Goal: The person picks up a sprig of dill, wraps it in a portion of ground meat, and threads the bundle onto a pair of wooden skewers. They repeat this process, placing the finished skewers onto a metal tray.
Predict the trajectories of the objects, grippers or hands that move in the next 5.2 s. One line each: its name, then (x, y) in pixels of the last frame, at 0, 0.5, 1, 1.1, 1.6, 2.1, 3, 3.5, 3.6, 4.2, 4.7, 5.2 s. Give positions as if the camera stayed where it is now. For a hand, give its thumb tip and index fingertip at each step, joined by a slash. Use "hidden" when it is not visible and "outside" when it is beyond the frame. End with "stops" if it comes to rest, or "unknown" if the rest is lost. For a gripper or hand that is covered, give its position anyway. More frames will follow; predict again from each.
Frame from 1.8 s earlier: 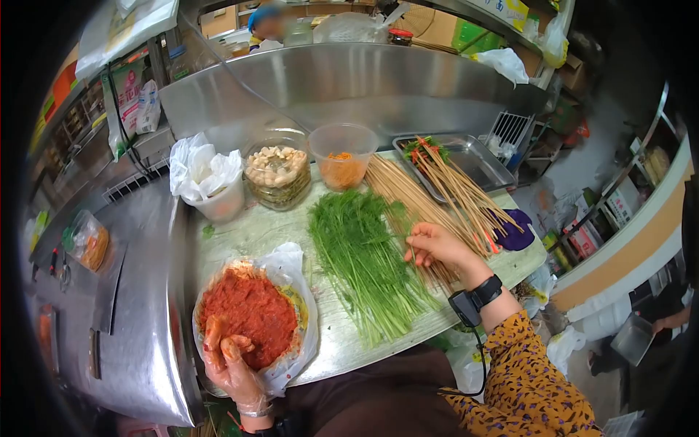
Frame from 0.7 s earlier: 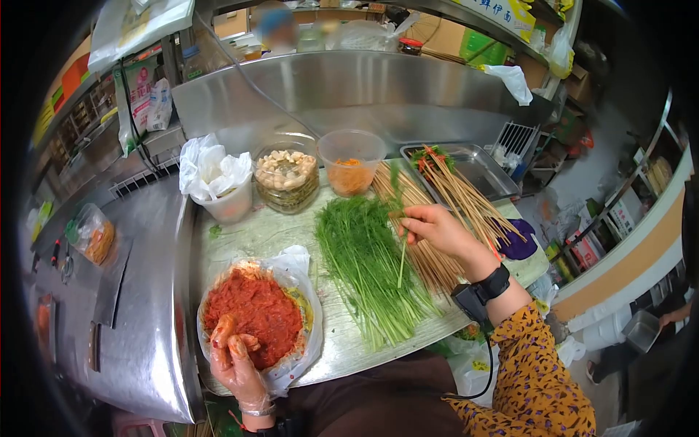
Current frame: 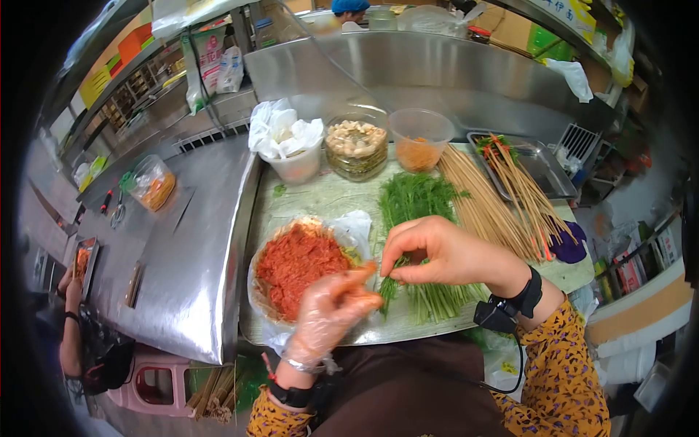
dill sprig: (390, 284) (359, 282) (352, 298) (363, 294) (378, 314) (380, 314) (378, 315) (378, 313) (378, 313) (378, 314) (362, 312) (359, 291)
portion of red ground meat: hidden hidden hidden hidden hidden hidden (279, 284) (286, 292) (279, 293) (277, 290) (307, 294) (335, 298)
left hand: (376, 299)/(370, 285) (350, 296)/(349, 284) (357, 308)/(347, 289) (326, 310)/(311, 285) (301, 290)/(296, 280) (339, 288)/(332, 283) (290, 286)/(282, 286) (300, 295)/(296, 291) (286, 293)/(279, 291) (277, 280)/(277, 278) (305, 286)/(308, 282) (341, 303)/(341, 298)
right hand: (401, 276)/(392, 273) (370, 294)/(362, 276) (372, 295)/(368, 286) (378, 292)/(375, 286) (388, 309)/(387, 304) (388, 312)/(388, 308) (387, 310)/(387, 305) (388, 308)/(388, 303) (388, 308)/(387, 303) (387, 309)/(387, 304) (377, 305)/(377, 298) (355, 297)/(353, 287)

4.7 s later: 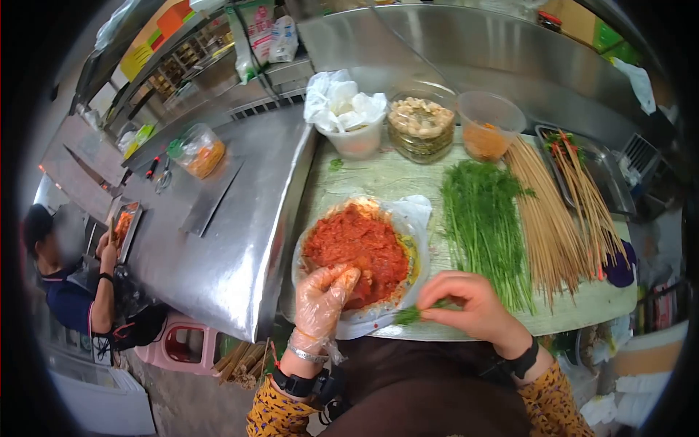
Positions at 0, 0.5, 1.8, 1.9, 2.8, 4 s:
dill sprig: (410, 315) (410, 290) (369, 266) (362, 251) (400, 276) (365, 253)
portion of red ground meat: (354, 284) (383, 293) (353, 284) (352, 271) (378, 286) (359, 275)
pair of wooden skewers: hidden hidden (582, 156) (572, 184) (496, 241) (485, 276)
left hand: (353, 276)/(357, 271) (389, 299)/(389, 293) (355, 279)/(353, 267) (347, 271)/(343, 260) (376, 291)/(380, 271) (347, 281)/(352, 257)
right hand: (427, 310)/(429, 302) (405, 296)/(405, 287) (571, 201)/(567, 203) (560, 202)/(555, 201) (477, 230)/(459, 246) (472, 259)/(451, 267)

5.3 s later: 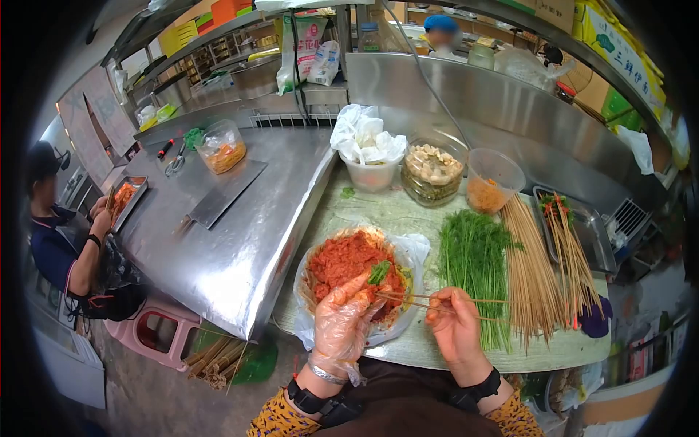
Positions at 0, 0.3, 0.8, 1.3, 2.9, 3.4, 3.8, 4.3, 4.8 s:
dill sprig: (379, 273) (379, 268) (385, 273) (551, 181) hidden hidden hidden hidden hidden
portion of red ground meat: (371, 291) (369, 286) (375, 293) (545, 184) hidden hidden hidden hidden hidden
pair of wooden skewers: (475, 306) (471, 332) (460, 356) (573, 250) hidden hidden hidden hidden hidden
bunch of finished meat and dill skewers: (570, 250) (570, 250) (570, 250) (570, 250) hidden (591, 250) stops
left hand: (365, 294)/(368, 274) (368, 295)/(368, 274) (369, 299)/(363, 279) (346, 283)/(331, 252) unknown
right hand: (457, 292)/(441, 297) (463, 307)/(444, 311) (404, 318)/(402, 309) (582, 258)/(575, 248) unknown

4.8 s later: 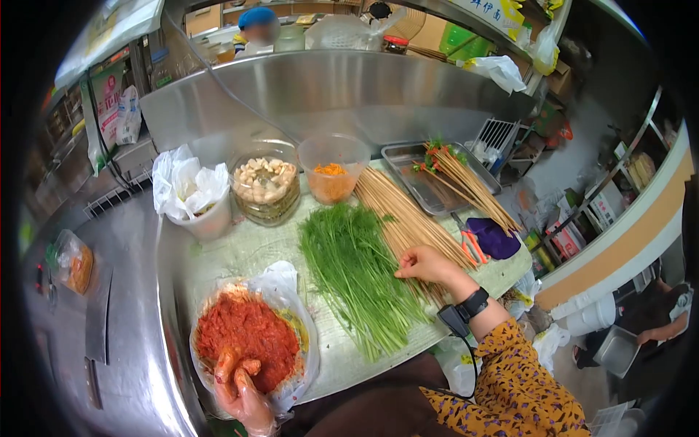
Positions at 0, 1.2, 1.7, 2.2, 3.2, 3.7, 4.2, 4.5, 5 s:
dill sprig: (395, 275) (335, 247) (316, 352) (281, 348) (307, 335) (317, 326) (329, 320) stops
portion of red ground meat: hidden hidden hidden hidden hidden hidden (233, 340) (195, 334) (204, 322)
left hand: (241, 375)/(228, 354) (240, 369)/(235, 353) (319, 354)/(309, 336) (267, 360)/(262, 355) (225, 386)/(215, 377) (283, 354)/(281, 346) (240, 353)/(236, 351) (202, 343)/(198, 335) (205, 328)/(206, 323)
right hand: (397, 275)/(404, 269) (343, 224)/(325, 229) (320, 331)/(309, 329) (300, 329)/(290, 314) (325, 326)/(324, 318) (334, 319)/(332, 311) (346, 314)/(346, 306) stops

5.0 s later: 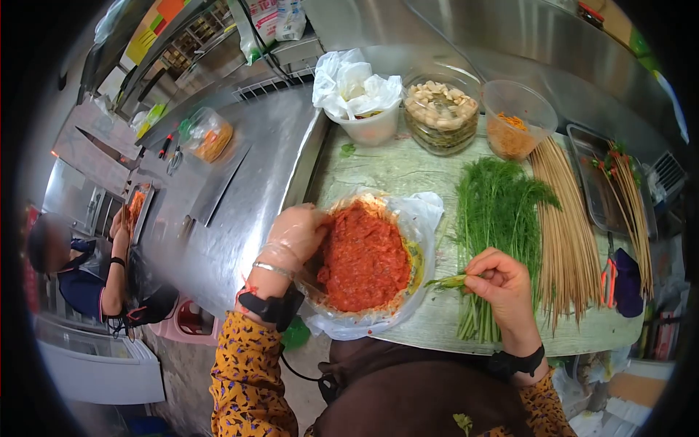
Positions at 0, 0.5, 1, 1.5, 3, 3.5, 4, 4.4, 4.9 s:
dill sprig: (449, 282) (443, 284) (431, 295) (362, 308) (371, 278) (369, 275) (352, 246) (348, 233) (371, 249)
portion of red ground meat: (324, 221) (320, 244) (340, 265) (361, 272) (354, 283) (350, 281) (342, 260) (338, 253) (356, 263)
pair of wooden skewers: hidden hidden hidden hidden hidden (584, 225) (529, 208) (470, 236) (497, 264)
left hand: (323, 227)/(326, 222) (326, 251)/(326, 252) (336, 264)/(339, 258) (350, 269)/(358, 277) (354, 290)/(352, 280) (350, 284)/(351, 273) (333, 260)/(334, 246) (331, 252)/(331, 238) (350, 264)/(353, 249)
right hand: (469, 282)/(473, 273) (465, 284)/(469, 274) (453, 295)/(455, 286) (389, 306)/(389, 300) (577, 236)/(580, 245) (587, 233)/(590, 237) (513, 219)/(504, 218) (405, 269)/(398, 260) (425, 263)/(411, 256)

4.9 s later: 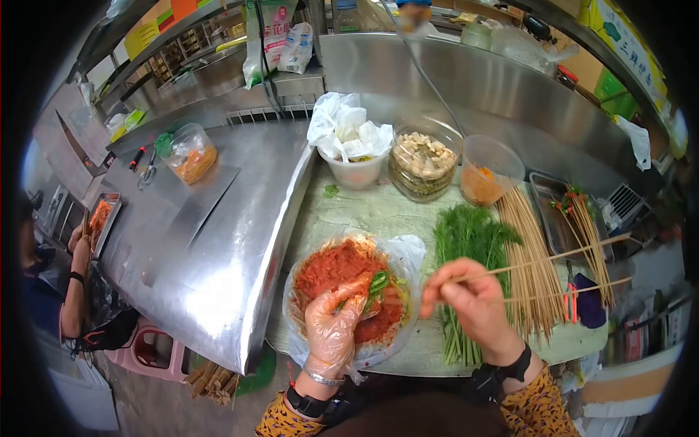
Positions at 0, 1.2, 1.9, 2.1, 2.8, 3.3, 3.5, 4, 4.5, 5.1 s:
dill sprig: (378, 284) (401, 296) (351, 274) (343, 271) (340, 273) (344, 272) (339, 271) (339, 273) (342, 273) (348, 284)
portion of red ground meat: (364, 297) (387, 309) (351, 292) (344, 289) (342, 291) (346, 290) (341, 289) (344, 291) (345, 291) (351, 300)
pair of wooden skewers: (502, 284) (507, 234) (504, 313) (479, 343) (464, 364) (465, 366) (465, 366) (463, 368) (452, 369) (454, 374)
left hand: (359, 298)/(359, 284) (369, 311)/(387, 302) (338, 293)/(347, 276) (329, 293)/(335, 274) (327, 295)/(332, 280) (331, 293)/(334, 272) (326, 292)/(328, 271) (328, 296)/(336, 274) (330, 297)/(335, 277) (336, 299)/(338, 285)
right hand: (445, 290)/(431, 285) (428, 264)/(415, 276) (458, 304)/(434, 305) (433, 319)/(411, 320) (407, 340)/(396, 331) (406, 340)/(395, 330) (407, 340)/(397, 333) (406, 342)/(395, 335) (400, 339)/(390, 331) (380, 328)/(371, 318)

